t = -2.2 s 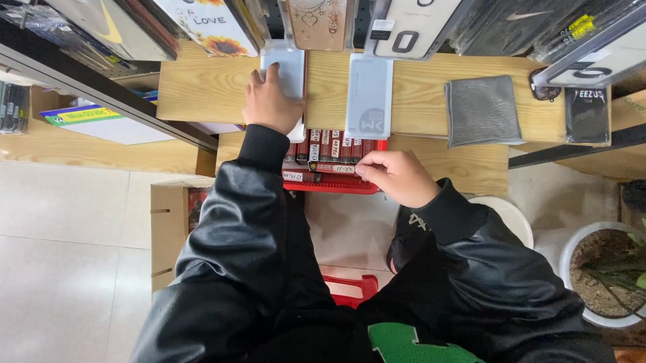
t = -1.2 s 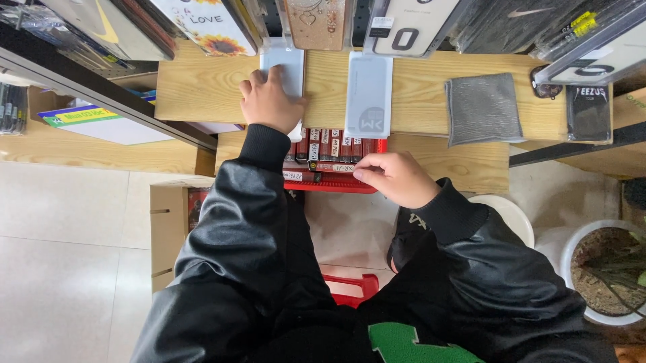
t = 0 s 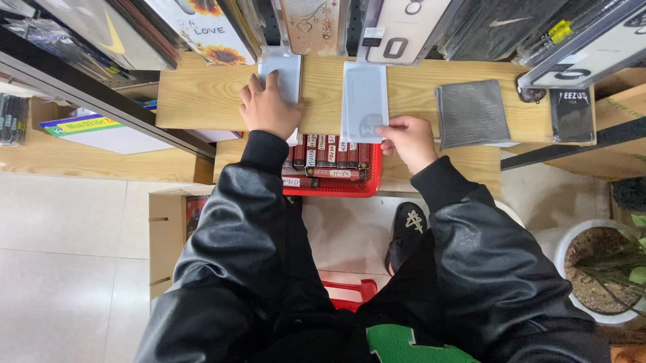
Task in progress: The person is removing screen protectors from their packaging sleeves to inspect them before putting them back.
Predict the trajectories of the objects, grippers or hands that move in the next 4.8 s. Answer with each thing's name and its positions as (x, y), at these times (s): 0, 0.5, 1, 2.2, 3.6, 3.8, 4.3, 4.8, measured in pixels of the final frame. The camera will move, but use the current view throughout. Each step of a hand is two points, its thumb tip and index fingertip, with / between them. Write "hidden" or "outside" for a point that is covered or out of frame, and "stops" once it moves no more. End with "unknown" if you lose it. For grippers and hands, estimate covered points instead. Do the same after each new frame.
white translucent packaging sleeve: (366, 104) (364, 118) (355, 139) (369, 144) (356, 151) (353, 150) (385, 200) (388, 214)
black screen protector with eagle logo: hidden hidden hidden hidden (363, 100) (357, 96) (406, 154) (415, 165)
left hand: (303, 107)/(275, 74) (351, 111)/(318, 94) (336, 112)/(383, 118) (348, 135)/(357, 138) (339, 141)/(384, 149) (336, 136)/(382, 145) (380, 195)/(418, 192) (381, 210)/(422, 207)
right hand: (380, 128)/(390, 124) (381, 151)/(378, 151) (354, 187)/(350, 190) (348, 187)/(348, 198) (350, 190)/(345, 188) (351, 193)/(347, 194) (435, 173)/(397, 124) (451, 167)/(409, 130)

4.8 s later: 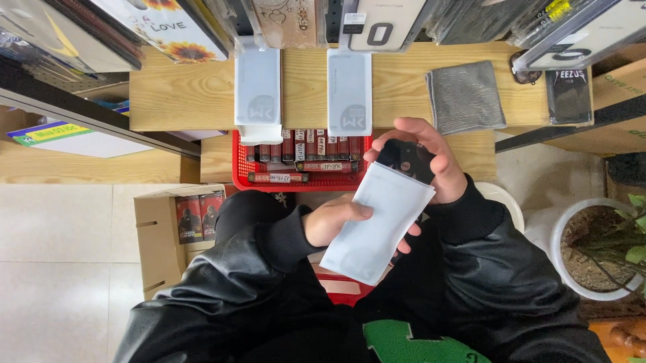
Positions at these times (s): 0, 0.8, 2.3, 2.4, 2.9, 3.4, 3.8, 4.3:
white translucent packaging sleeve: (378, 223) (383, 237) (318, 190) (318, 191) (296, 147) (277, 134) (303, 145) (305, 144)
black screen protector with eagle logo: (406, 163) (437, 148) (346, 195) (344, 195) (329, 180) (313, 168) (332, 185) (333, 185)
left hand: (371, 214)/(415, 207) (373, 212)/(421, 215) (317, 164)/(371, 170) (315, 164)/(366, 167) (294, 152)/(342, 145) (274, 139)/(335, 139) (304, 155)/(351, 149) (305, 157)/(348, 157)
right hand: (443, 165)/(398, 124) (508, 94)/(458, 81) (371, 189)/(360, 134) (367, 192)/(357, 133) (341, 236)/(317, 187) (327, 277)/(295, 240) (345, 223)/(317, 180) (355, 210)/(340, 152)

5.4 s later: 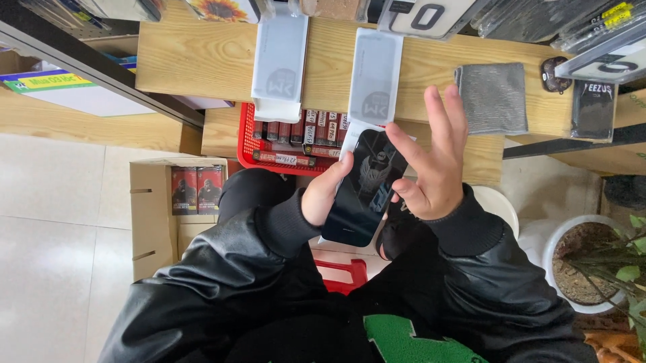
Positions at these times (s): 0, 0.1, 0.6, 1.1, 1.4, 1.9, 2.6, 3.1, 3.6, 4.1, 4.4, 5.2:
white translucent packaging sleeve: (347, 143) (346, 140) (320, 119) (353, 141) (360, 152) (352, 153) (331, 135) (311, 114) (345, 177) (312, 176) (312, 181) (324, 198)
black screen protector with eagle logo: (364, 187) (363, 186) (349, 157) (368, 182) (371, 190) (371, 187) (366, 174) (344, 155) (316, 130) (327, 136) (330, 140) (315, 138)
left hand: (351, 152)/(381, 141) (343, 144)/(381, 144) (316, 121)/(369, 129) (352, 140)/(385, 143) (358, 156)/(389, 153) (353, 160)/(385, 149) (337, 142)/(383, 148) (314, 120)/(349, 117) (286, 106)/(344, 105) (291, 113)/(350, 104) (288, 109)/(345, 98) (266, 102)/(327, 89)
right hand: (394, 189)/(386, 126) (393, 190)/(389, 124) (337, 255)/(310, 214) (362, 217)/(343, 168) (384, 203)/(370, 145) (395, 190)/(392, 127) (402, 183)/(406, 113) (380, 227)/(367, 153) (368, 255)/(342, 201) (353, 257)/(329, 209) (360, 248)/(338, 205) (376, 239)/(359, 188)

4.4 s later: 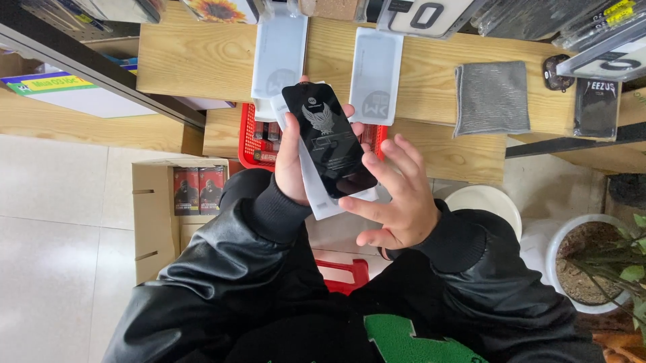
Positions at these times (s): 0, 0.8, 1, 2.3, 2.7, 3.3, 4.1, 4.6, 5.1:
white translucent packaging sleeve: (312, 182) (323, 199) (326, 198) (341, 166) (354, 174) (357, 171) (338, 160) stops
black screen protector with eagle logo: (329, 140) (314, 138) (318, 138) (362, 176) (371, 181) (378, 169) (430, 161) (435, 164) (428, 161)
left hand: (287, 110)/(345, 98) (265, 103)/(326, 90) (271, 107)/(330, 94) (357, 170)/(360, 106) (389, 215)/(382, 129) (394, 201)/(377, 119) (342, 153)/(346, 99) (346, 151)/(350, 102) (343, 141)/(344, 98)
right hand: (360, 249)/(337, 206) (375, 240)/(359, 188) (374, 241)/(357, 189) (381, 232)/(355, 188) (399, 209)/(383, 157) (387, 173)/(390, 110) (482, 136)/(417, 101) (489, 146)/(425, 104) (476, 152)/(399, 124)

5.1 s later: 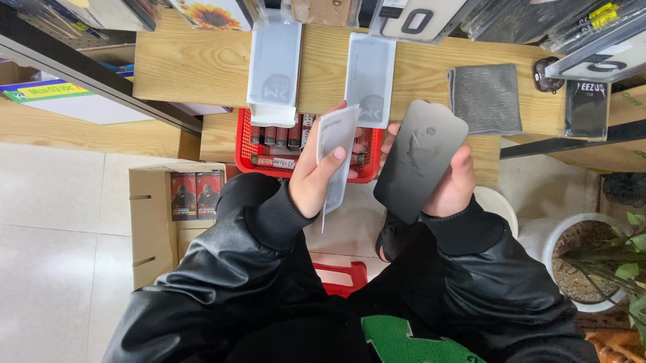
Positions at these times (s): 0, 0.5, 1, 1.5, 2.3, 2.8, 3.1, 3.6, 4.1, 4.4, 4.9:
white translucent packaging sleeve: (336, 160) (337, 160) (337, 161) (338, 160) (338, 161) (337, 160) (339, 160) (345, 158) (349, 152) (349, 150) (354, 155)
black screen protector with eagle logo: (420, 161) (420, 158) (421, 156) (422, 155) (420, 158) (398, 163) (392, 168) (399, 164) (458, 148) (457, 140) (453, 136)
left hand: (336, 144)/(337, 101) (339, 142)/(338, 103) (343, 145)/(343, 106) (343, 144)/(343, 105) (343, 141)/(345, 105) (342, 142)/(345, 106) (330, 141)/(344, 111) (337, 138)/(350, 154) (342, 145)/(343, 137) (352, 149)/(349, 150) (356, 154)/(349, 156)
right hand: (467, 152)/(391, 126) (472, 138)/(409, 115) (467, 121)/(403, 119) (474, 133)/(413, 101) (467, 158)/(422, 102) (395, 209)/(427, 122) (373, 205)/(425, 139) (374, 198)/(426, 150) (468, 188)/(554, 126) (502, 155)/(529, 102) (514, 129)/(491, 99)

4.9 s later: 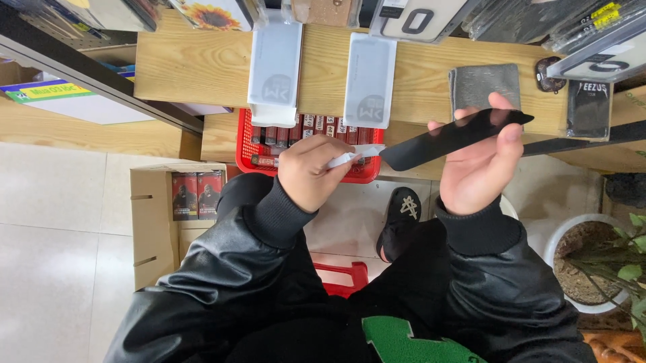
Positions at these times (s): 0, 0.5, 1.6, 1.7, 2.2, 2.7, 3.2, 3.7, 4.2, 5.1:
white translucent packaging sleeve: (354, 155) (356, 158) (368, 164) (367, 168) (359, 182) (360, 182) (367, 178) (362, 183) (363, 186) (352, 170)
black screen protector with eagle logo: (454, 137) (437, 133) (414, 140) (406, 139) (376, 141) hidden hidden hidden hidden hidden
left hand: (356, 155)/(349, 157) (354, 156)/(358, 155) (365, 165)/(376, 156) (357, 159)/(367, 158) (346, 147)/(361, 152) (351, 147)/(366, 153) (374, 166)/(374, 154) (374, 169)/(372, 162) (375, 172)/(372, 165) (348, 133)/(351, 146)
right hand: (515, 129)/(492, 99) (489, 117)/(474, 103) (446, 130)/(464, 104) (431, 137)/(448, 105) (376, 168)/(382, 127) (375, 171)/(377, 152) (387, 165)/(396, 144) (379, 160)/(380, 152) (380, 159)/(377, 155) (338, 204)/(334, 199)

